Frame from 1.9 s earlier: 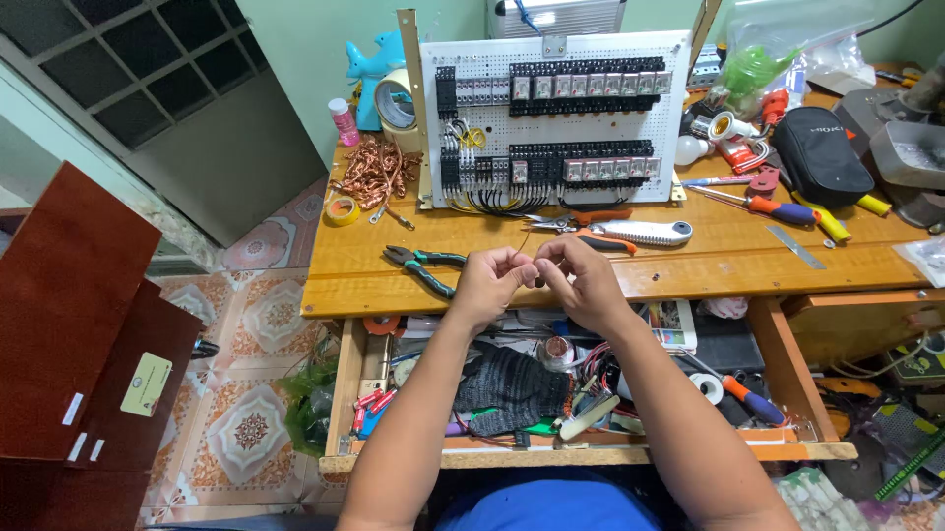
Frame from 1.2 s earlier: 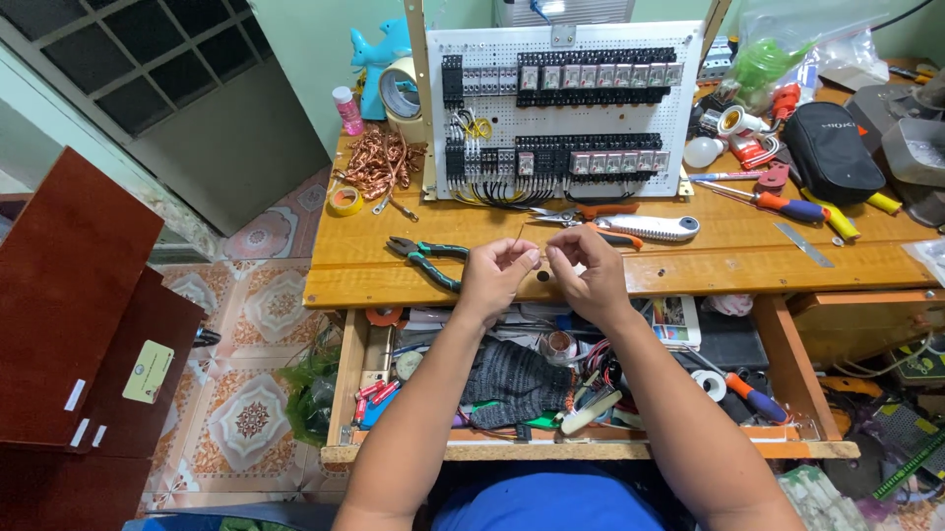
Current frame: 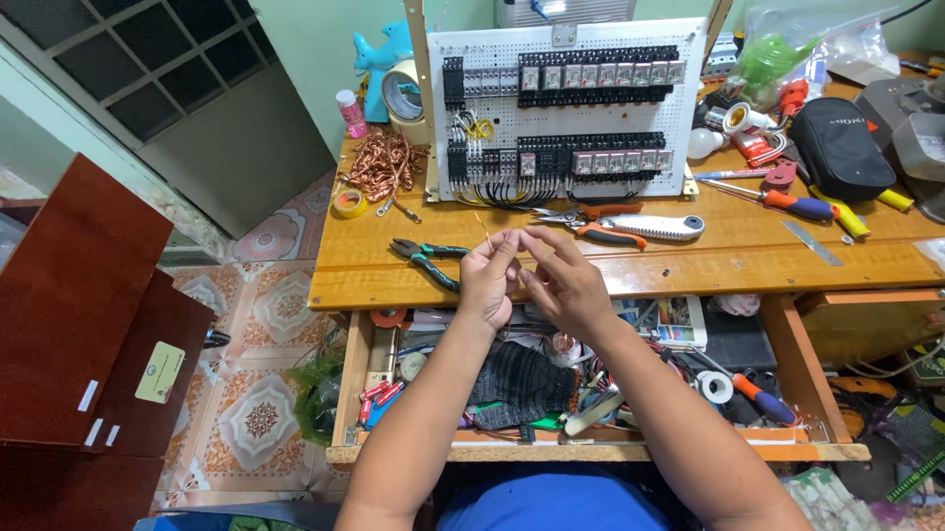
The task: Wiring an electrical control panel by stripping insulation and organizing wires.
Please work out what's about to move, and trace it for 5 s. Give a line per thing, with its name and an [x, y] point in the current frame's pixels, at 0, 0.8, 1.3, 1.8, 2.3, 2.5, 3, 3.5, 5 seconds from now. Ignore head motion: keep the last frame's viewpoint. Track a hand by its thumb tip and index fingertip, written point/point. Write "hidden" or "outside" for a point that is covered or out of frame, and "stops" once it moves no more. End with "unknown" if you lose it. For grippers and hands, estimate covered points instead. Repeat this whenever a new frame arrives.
thin bare copper wire: [517, 236] [541, 254] [545, 255] [550, 255] [550, 259] [548, 258] [543, 258] [541, 263] [534, 257]
left hand: [516, 233]/[521, 233] [542, 252]/[538, 240] [547, 257]/[546, 243] [543, 248]/[558, 262] [545, 260]/[552, 279] [544, 266]/[549, 280] [539, 261]/[544, 257] [540, 270]/[541, 262] [528, 242]/[530, 251]
right hand: [525, 267]/[522, 232] [546, 258]/[539, 238] [553, 251]/[549, 251] [564, 245]/[563, 245] [556, 251]/[553, 232] [556, 255]/[547, 240] [547, 258]/[546, 257] [547, 257]/[548, 261] [543, 259]/[543, 255]

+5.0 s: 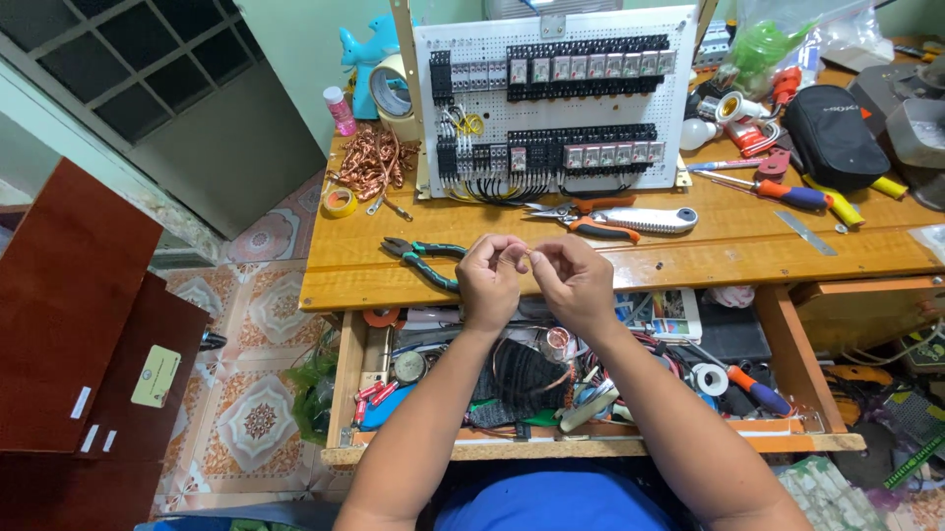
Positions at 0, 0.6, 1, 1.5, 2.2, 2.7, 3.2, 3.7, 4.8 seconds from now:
left hand: [519, 237]/[522, 246] [521, 240]/[524, 250] [534, 269]/[533, 244] [524, 268]/[524, 259] [531, 247]/[527, 238] [521, 239]/[519, 231] [510, 235]/[511, 233] [535, 255]/[534, 251] [519, 245]/[518, 235]
right hand: [535, 254]/[535, 250] [534, 257]/[534, 257] [537, 265]/[540, 264] [542, 266]/[541, 257] [540, 245]/[534, 237] [529, 256]/[525, 243] [524, 268]/[519, 266] [539, 254]/[540, 250] [533, 258]/[529, 247]

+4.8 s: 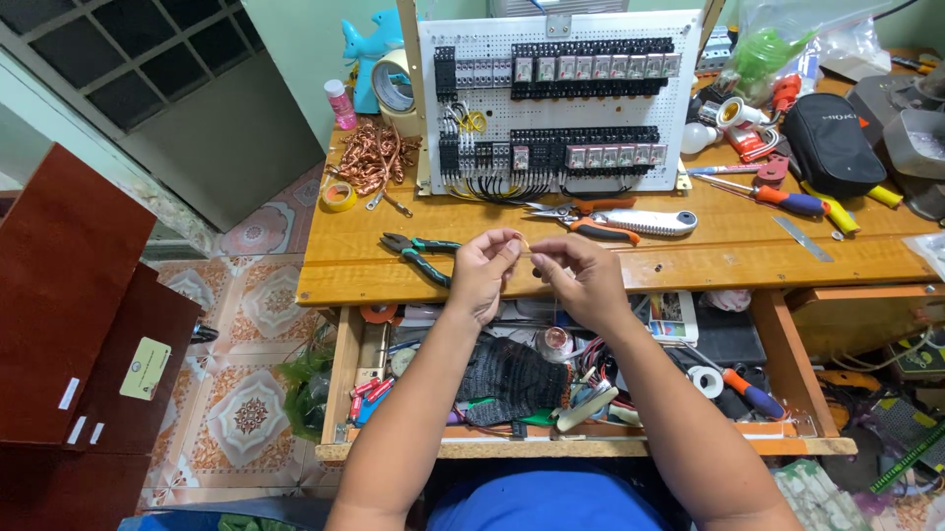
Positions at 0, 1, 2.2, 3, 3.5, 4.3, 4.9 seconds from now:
thin bare copper wire: [527, 249] [525, 252] [541, 255] [526, 254] [525, 261] [543, 260] [512, 255]
left hand: [520, 244]/[519, 234] [515, 242]/[516, 234] [535, 271]/[538, 256] [515, 236]/[511, 230] [528, 243]/[516, 240] [536, 261]/[537, 253] [506, 230]/[494, 218]
right hand: [535, 257]/[532, 246] [532, 261]/[526, 248] [548, 249]/[551, 248] [536, 257]/[532, 252] [533, 269]/[530, 264] [557, 238]/[554, 234] [525, 267]/[519, 263]

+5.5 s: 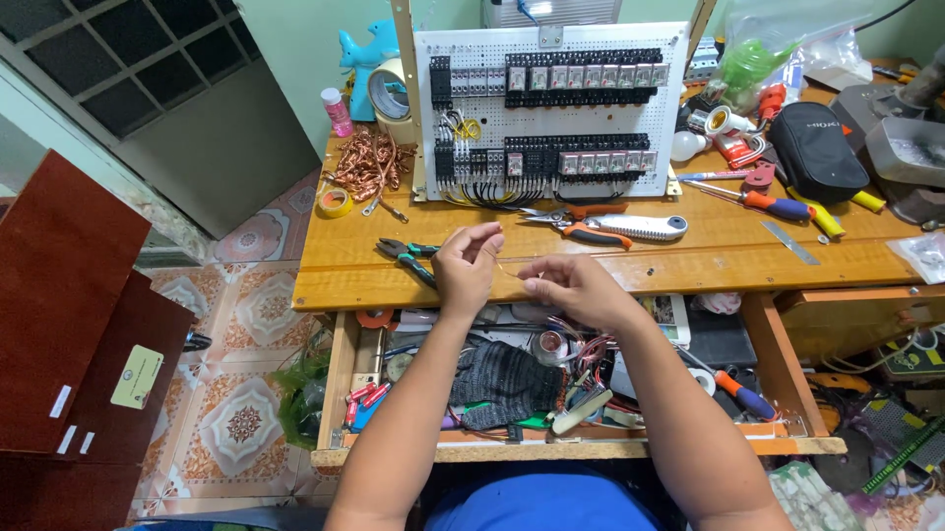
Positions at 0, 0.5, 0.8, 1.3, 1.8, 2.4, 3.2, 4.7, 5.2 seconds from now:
thin bare copper wire: [509, 274] [558, 265] [567, 284] [550, 257] [540, 239] [550, 242] [576, 260] [607, 244] [610, 246]
left hand: [500, 234]/[496, 224] [540, 285]/[544, 268] [549, 306]/[552, 286] [515, 253]/[514, 240] [528, 260]/[527, 247] [534, 267]/[536, 255] [540, 283]/[545, 270] [524, 272]/[533, 263] [522, 273]/[532, 266]
right hand: [523, 286]/[513, 275] [576, 232]/[572, 222] [583, 231]/[577, 223] [621, 209]/[586, 204] [550, 249]/[539, 253] [550, 241]/[549, 246] [603, 218]/[600, 204] [713, 189]/[720, 183] [730, 193]/[731, 183]

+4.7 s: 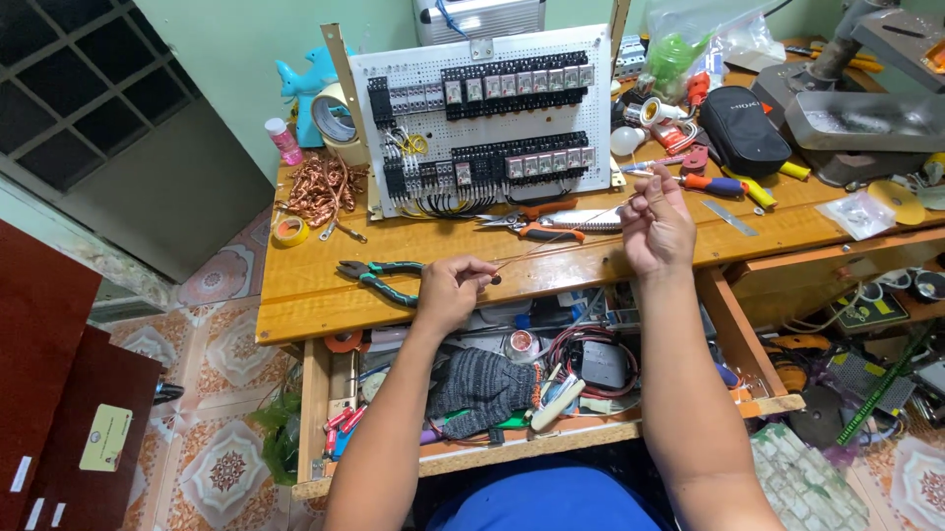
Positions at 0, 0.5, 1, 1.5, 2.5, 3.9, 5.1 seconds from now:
thin bare copper wire: [564, 239] [567, 240] [562, 237] [526, 244] [473, 251] [476, 256] [504, 263]
left hand: [489, 276]/[496, 266] [488, 277]/[496, 269] [492, 273]/[492, 260] [429, 242]/[426, 226] [464, 249]/[469, 247] [472, 250]/[465, 239] [495, 270]/[498, 261]
right hand: [653, 175]/[659, 169] [670, 177]/[670, 168] [668, 180]/[677, 175] [615, 195]/[621, 186] [475, 266]/[471, 246] [487, 259]/[485, 259] [511, 255]/[512, 249]

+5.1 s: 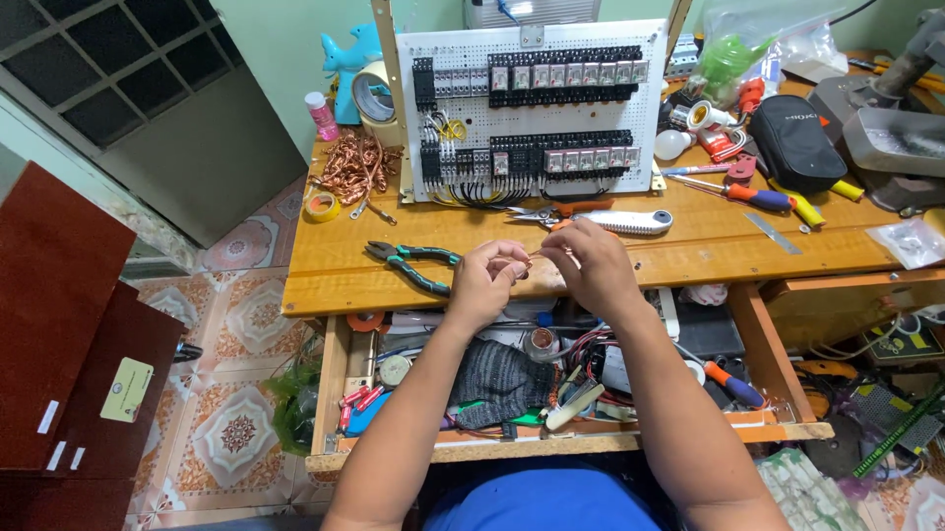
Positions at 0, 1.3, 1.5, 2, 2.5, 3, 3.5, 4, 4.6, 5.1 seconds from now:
thin bare copper wire: [533, 258] [510, 240] [509, 241] [508, 245] [512, 253] [520, 261] [527, 253] [539, 259] [518, 250] [534, 263]
left hand: [523, 265]/[527, 255] [504, 242]/[502, 229] [502, 244]/[501, 232] [510, 244]/[513, 234] [512, 244]/[512, 242] [518, 266]/[523, 250] [521, 259]/[523, 254] [530, 265]/[535, 261] [503, 242]/[508, 241] [534, 275]/[536, 277]
right hand: [542, 250]/[544, 244] [515, 254]/[506, 240] [514, 253]/[509, 240] [507, 251]/[503, 244] [521, 263]/[524, 257] [529, 265]/[523, 255] [530, 252]/[530, 246] [550, 248]/[546, 245] [531, 261]/[535, 260] [544, 256]/[543, 254]

